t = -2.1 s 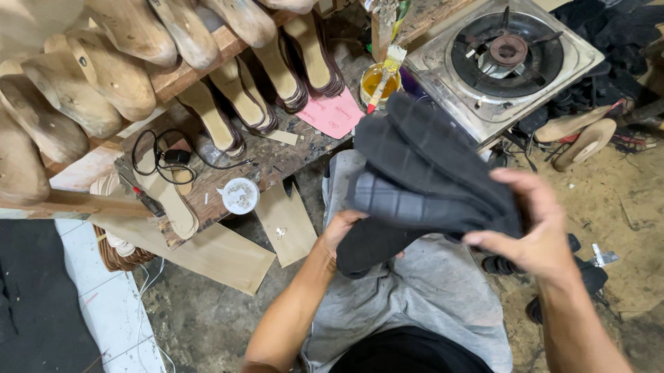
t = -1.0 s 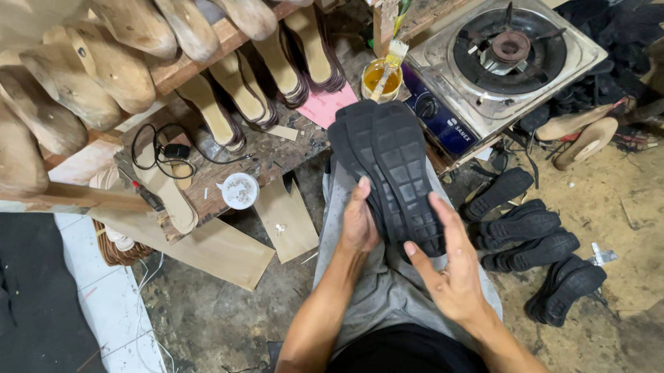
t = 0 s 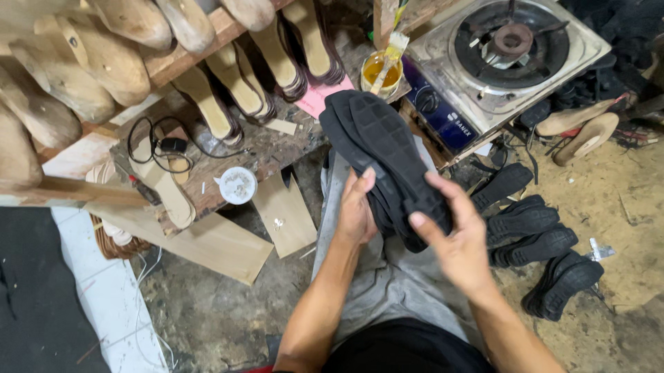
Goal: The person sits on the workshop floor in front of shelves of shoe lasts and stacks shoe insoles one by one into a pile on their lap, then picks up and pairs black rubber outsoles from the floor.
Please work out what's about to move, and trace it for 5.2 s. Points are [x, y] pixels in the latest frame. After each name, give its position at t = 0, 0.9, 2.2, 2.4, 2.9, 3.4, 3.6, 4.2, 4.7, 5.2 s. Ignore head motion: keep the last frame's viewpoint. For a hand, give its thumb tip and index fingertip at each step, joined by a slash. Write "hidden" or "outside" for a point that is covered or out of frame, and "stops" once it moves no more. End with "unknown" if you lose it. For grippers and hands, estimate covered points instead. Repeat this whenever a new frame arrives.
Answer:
black rubber outsole: [394, 161] [406, 138] [437, 143] [418, 151] [402, 149] [349, 165] [354, 160] [477, 121] [440, 135] [402, 150]
black rubber outsole: [383, 164] [391, 143] [410, 201] stops
black rubber outsole: hidden [387, 197] [307, 166] [289, 168] [315, 171] [311, 142] [313, 138] [297, 168] [281, 176] [280, 182]
black rubber outsole: [343, 162] [362, 205] [337, 171] [335, 183] hidden hidden hidden [335, 200] [337, 199] [342, 200]
left hand: [371, 172]/[380, 147] [348, 164]/[367, 149] [317, 179]/[309, 156] [292, 179]/[289, 152] [307, 185]/[319, 155] [319, 167]/[347, 139] [325, 165]/[348, 141] [324, 189]/[292, 165] [327, 198]/[295, 180] [332, 195]/[308, 183]
right hand: [413, 218]/[430, 176] [426, 192]/[438, 152] [453, 194]/[468, 160] [440, 196]/[456, 161] [408, 207]/[436, 164] [352, 239]/[383, 172] [363, 230]/[391, 169] [492, 188]/[506, 149] [466, 194]/[480, 157] [427, 214]/[447, 168]

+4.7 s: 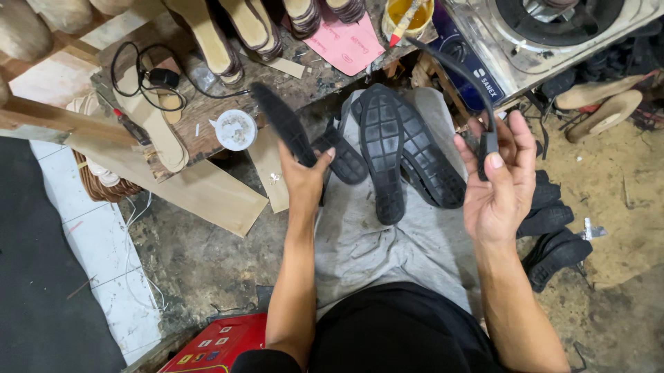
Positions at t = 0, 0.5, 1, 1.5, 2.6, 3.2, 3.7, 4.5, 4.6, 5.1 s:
black rubber outsole: [475, 88] [430, 101] [482, 97] [438, 137] [427, 137] [504, 157] [546, 240] [588, 258] [586, 255] [573, 267]
black rubber outsole: [427, 157] [427, 157] [427, 157] [427, 157] [427, 157] [468, 158] [538, 231] [563, 271] [559, 272] [553, 257]
black rubber outsole: [284, 124] [286, 128] [292, 93] [329, 168] [347, 156] [351, 166] [346, 169] [381, 184] [378, 182] [346, 174]
black rubber outsole: [342, 155] [351, 155] [380, 142] [363, 190] [365, 211] [340, 207] [336, 200] [362, 211] [360, 209] [331, 201]
left hand: [333, 152]/[299, 130] [341, 148]/[315, 133] [363, 143]/[336, 120] [337, 192]/[331, 171] [348, 161]/[348, 152] [351, 175]/[346, 163] [343, 175]/[346, 166] [378, 184]/[378, 178] [373, 180]/[374, 173] [340, 165]/[341, 158]
right hand: [493, 157]/[515, 117] [450, 175]/[480, 125] [490, 178]/[524, 130] [426, 209]/[459, 153] [435, 197]/[446, 155] [492, 228]/[499, 183] [529, 272]/[535, 253] [580, 269]/[605, 267] [579, 267]/[604, 267] [522, 273]/[555, 274]

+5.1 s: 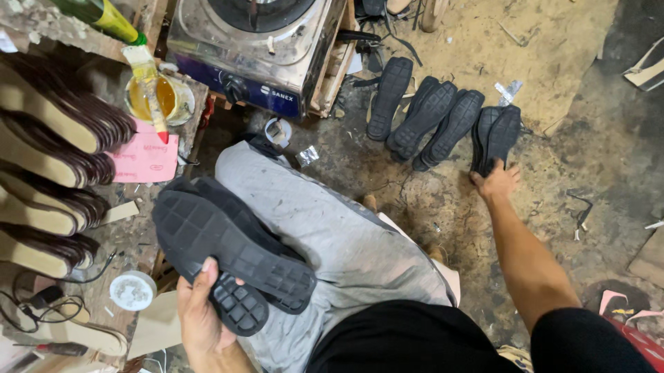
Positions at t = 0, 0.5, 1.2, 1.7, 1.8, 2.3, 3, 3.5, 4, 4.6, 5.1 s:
black rubber outsole: [237, 209] [237, 209] [237, 209] [237, 209] [237, 209] [237, 209] [237, 209] [237, 207] [236, 181] [190, 185] [448, 138]
black rubber outsole: [233, 252] [229, 218] [205, 207] [212, 211] [246, 198] [398, 89] [389, 89] stops
black rubber outsole: [228, 295] [255, 276] [204, 247] [203, 266] [203, 266] [256, 267] [254, 246] [211, 247] [181, 236] [145, 177] [443, 145]
left hand: [209, 263]/[211, 252] [219, 233]/[217, 222] [177, 228]/[188, 199] [204, 233]/[213, 189] [246, 235]/[242, 190] [238, 252]/[197, 246] [249, 265]/[229, 252] [187, 266]/[170, 248] [159, 262]/[134, 230] [190, 208]/[163, 178] [233, 217]/[228, 186]
right hand: [472, 171]/[496, 150] [307, 243]/[290, 196] [257, 264]/[234, 192] [269, 271]/[239, 224] [300, 271]/[284, 216] [399, 112]/[418, 83] [323, 174]/[311, 160] [272, 245]/[247, 202] [249, 186]/[240, 173] [253, 206]/[240, 180] [454, 136]/[444, 138]

